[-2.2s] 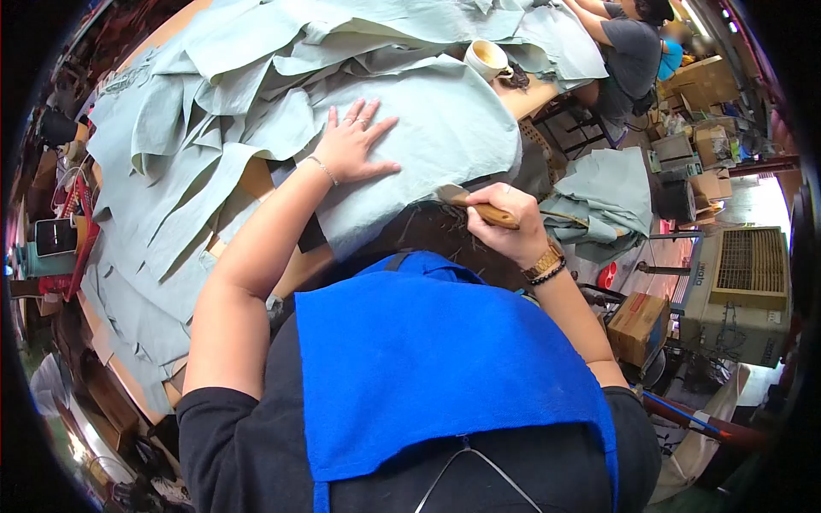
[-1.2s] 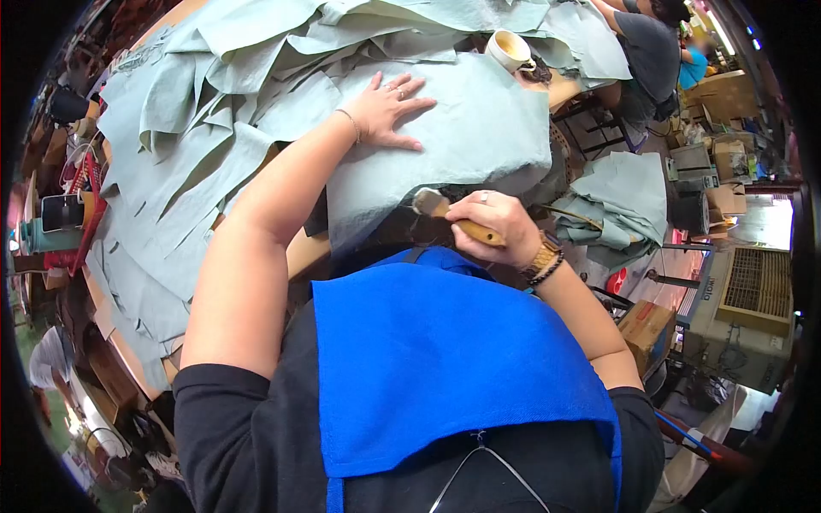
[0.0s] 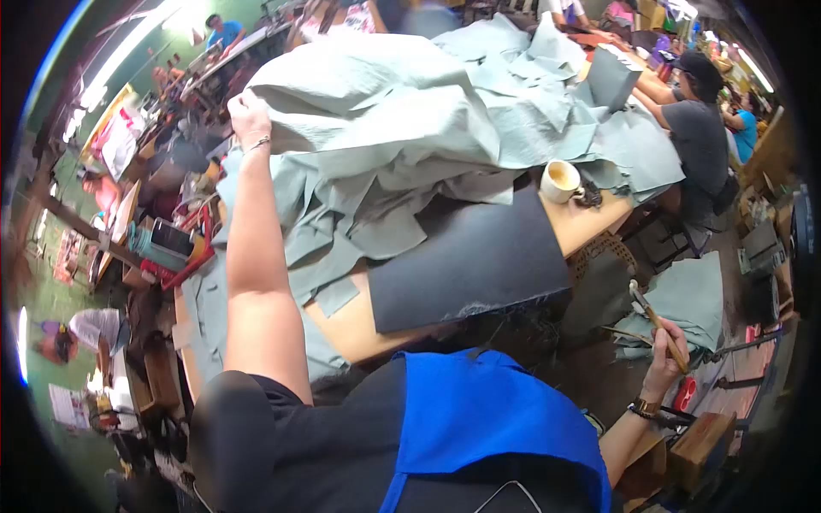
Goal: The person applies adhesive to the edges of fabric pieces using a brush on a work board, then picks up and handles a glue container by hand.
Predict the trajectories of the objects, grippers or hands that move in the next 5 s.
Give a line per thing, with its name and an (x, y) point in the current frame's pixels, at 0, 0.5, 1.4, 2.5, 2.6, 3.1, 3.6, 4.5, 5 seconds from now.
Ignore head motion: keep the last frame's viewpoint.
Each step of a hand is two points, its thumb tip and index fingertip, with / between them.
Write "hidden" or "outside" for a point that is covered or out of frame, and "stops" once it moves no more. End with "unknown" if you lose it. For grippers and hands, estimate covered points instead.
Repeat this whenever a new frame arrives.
wooden-handled glue brush: (658, 326) (627, 272) (598, 241) (550, 256) (539, 256) (549, 253) (631, 247) (553, 236) (564, 245)
pale green fabric piece: (378, 103) (440, 136) stops
pale green fabric piece: hidden (269, 311) (282, 337) (398, 249) (411, 246) (489, 261) (566, 232) (459, 280) (472, 274)
left hand: (248, 88)/(246, 95) (362, 279)/(345, 250) (286, 314)/(279, 313) (430, 229)/(432, 187) (430, 221)/(429, 183) (501, 209)/(519, 197) (535, 157)/(537, 145) (322, 315)/(315, 310) (357, 245)/(415, 234)
right hand: (661, 331)/(663, 321) (631, 275)/(630, 264) (604, 250)/(601, 237) (521, 276)/(539, 261) (510, 276)/(530, 260) (516, 269)/(541, 248) (583, 258)/(614, 239) (530, 237)/(548, 220) (552, 265)/(560, 259)

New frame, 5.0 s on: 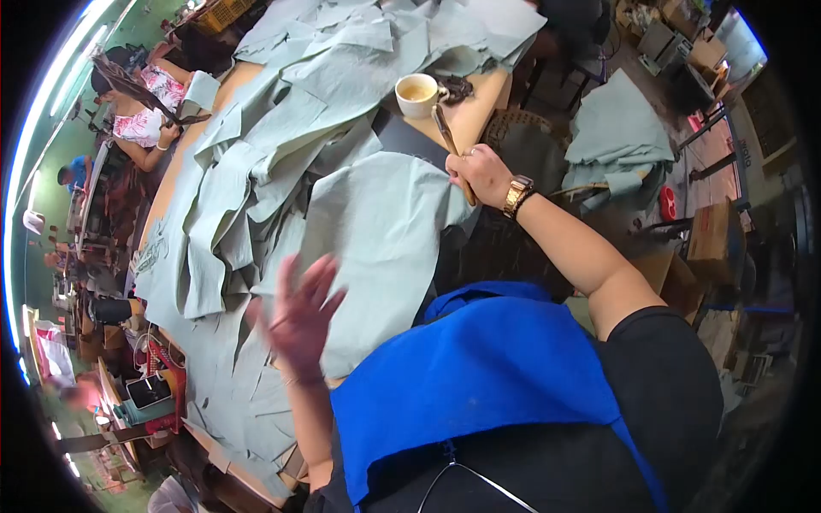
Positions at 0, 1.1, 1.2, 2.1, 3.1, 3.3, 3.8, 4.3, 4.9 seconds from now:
wooden-handled glue brush: (453, 154) (450, 78) (458, 90) (499, 209) (508, 198) (495, 200) (493, 207) (509, 202) (469, 234)
pale green fabric piece: (378, 244) (392, 234) (400, 226) (402, 230) (409, 217) (411, 212) (414, 203) (394, 210) (396, 208)
left hand: (248, 305)/(291, 254) (383, 276)/(346, 250) (396, 247)/(359, 223) (400, 256)/(361, 230) (413, 220)/(387, 180) (419, 209)/(396, 171) (417, 231)/(395, 190) (405, 257)/(381, 218) (408, 251)/(387, 213)
right hand: (454, 179)/(457, 169) (440, 79)/(443, 73) (449, 101)/(450, 92) (495, 216)/(496, 207) (506, 207)/(505, 198) (492, 208)/(490, 200) (490, 214)/(488, 207) (505, 206)/(506, 200) (467, 243)/(466, 236)

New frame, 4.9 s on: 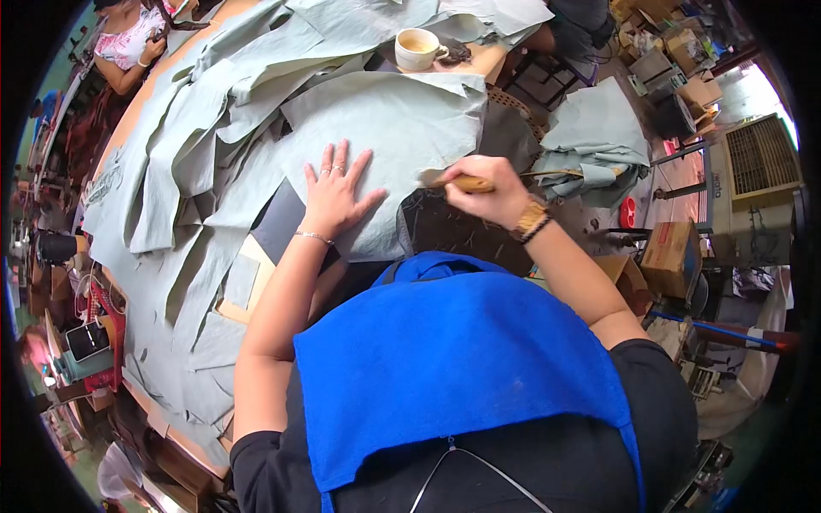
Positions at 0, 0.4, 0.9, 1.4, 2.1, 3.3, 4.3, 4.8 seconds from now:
wooden-handled glue brush: (457, 181) (465, 179) (440, 181) (440, 200) (547, 147) (473, 106) (507, 87) (422, 153)
pale green fabric piece: (378, 147) (385, 142) (393, 136) (401, 130) (409, 117) (143, 202) stops
pale green fabric piece: hidden hidden hidden hidden (197, 349) (219, 369) (284, 210) (303, 201)
right hand: (453, 189)/(453, 182) (460, 184)/(460, 178) (438, 191)/(433, 182) (438, 208)/(433, 200) (546, 148)/(543, 140) (472, 107)/(464, 96) (498, 90)/(491, 78) (405, 199)/(415, 171)

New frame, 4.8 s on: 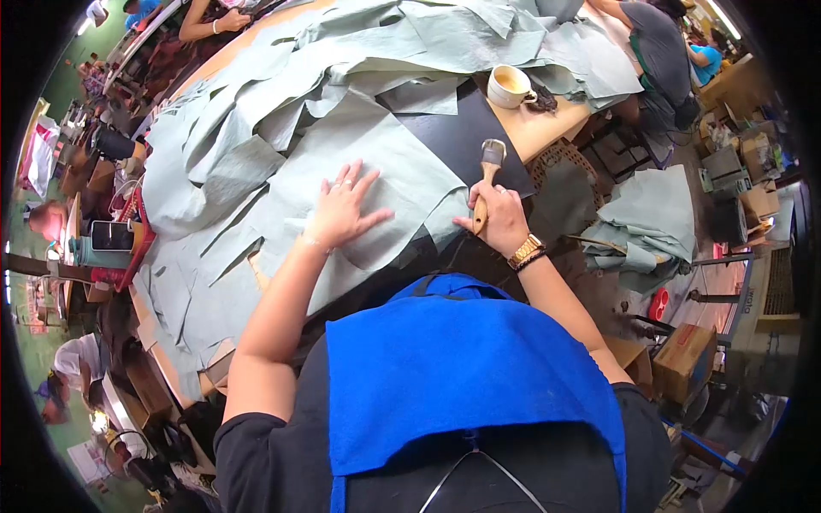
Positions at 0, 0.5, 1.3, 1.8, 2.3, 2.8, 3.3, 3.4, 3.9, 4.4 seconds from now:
wooden-handled glue brush: (486, 186) (531, 108) (544, 73) (546, 81) (552, 198) (573, 210) (545, 207) (565, 205) (540, 214) (526, 219)
pale green fabric piece: (366, 192) (400, 197) (438, 175) (431, 178) (439, 182) (441, 181) (444, 180) (445, 178) (455, 172) (450, 169)
left hand: (387, 214)/(373, 172) (394, 223)/(385, 194) (435, 224)/(429, 178) (420, 226)/(408, 180) (438, 217)/(430, 170) (444, 213)/(441, 166) (459, 192)/(465, 148) (461, 188)/(471, 146) (467, 176)/(477, 137) (424, 213)/(424, 166)
right hand: (457, 222)/(475, 200) (525, 133)/(517, 124) (533, 74)/(539, 72) (538, 82)/(542, 78) (546, 201)/(548, 192) (566, 211)/(570, 206) (540, 213)/(540, 207) (563, 210)/(564, 204) (537, 223)/(535, 214) (521, 226)/(522, 219)

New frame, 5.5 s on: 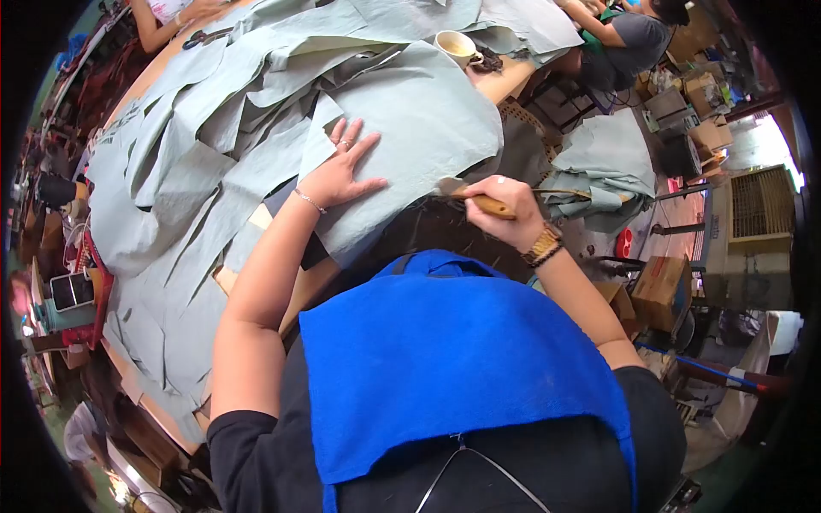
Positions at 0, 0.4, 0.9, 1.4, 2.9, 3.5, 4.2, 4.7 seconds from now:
wooden-handled glue brush: (476, 199) (469, 201) (422, 210) (432, 214) (511, 112) (397, 67) (377, 71) (457, 80)
pale green fabric piece: (402, 140) (401, 140) (406, 144) (412, 141) (398, 141) (222, 403) (318, 438) (318, 438)
right hand: (471, 206)/(470, 194) (460, 206)/(457, 196) (420, 218)/(417, 207) (432, 223)/(425, 212) (515, 111)/(506, 99) (406, 61)/(390, 57) (384, 66)/(372, 61) (456, 80)/(446, 71)

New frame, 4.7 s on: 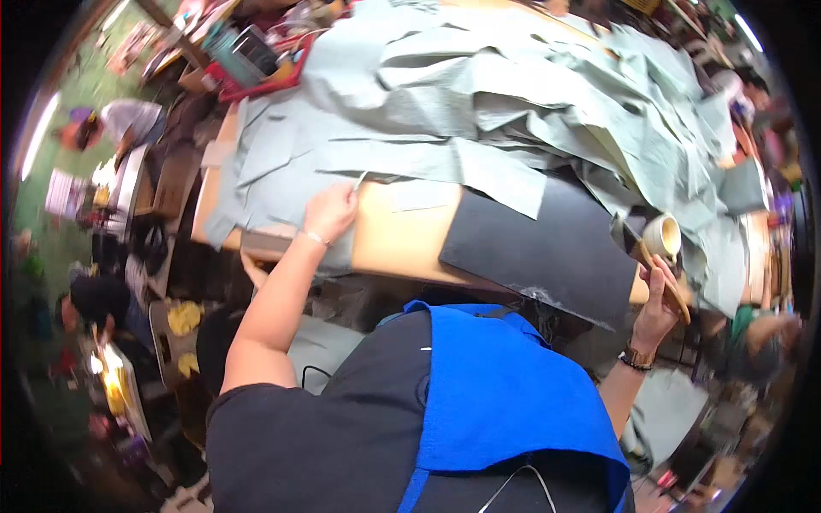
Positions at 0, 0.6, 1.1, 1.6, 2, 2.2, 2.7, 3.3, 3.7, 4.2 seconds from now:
wooden-handled glue brush: (654, 272) (667, 320) (673, 321) (687, 243) (700, 243) (689, 266) (644, 360) (639, 356) (641, 369) (625, 357)
pale green fabric piece: (314, 199) (561, 260) (576, 257) (589, 258) (586, 256) (587, 263) (589, 281) (587, 281) (590, 280) (606, 280)
left hand: (357, 197)/(347, 196) (535, 250)/(553, 221) (511, 261)/(544, 229) (544, 288)/(558, 246) (532, 297)/(550, 246) unknown
right hand: (655, 272)/(655, 259) (652, 308)/(661, 314) (651, 324)/(663, 322) (683, 242)/(687, 245) (700, 237)/(695, 241) (683, 264)/(687, 262) (640, 358)/(645, 355) (633, 355)/(638, 352) (636, 367)/(641, 365) (621, 356)/(625, 353)

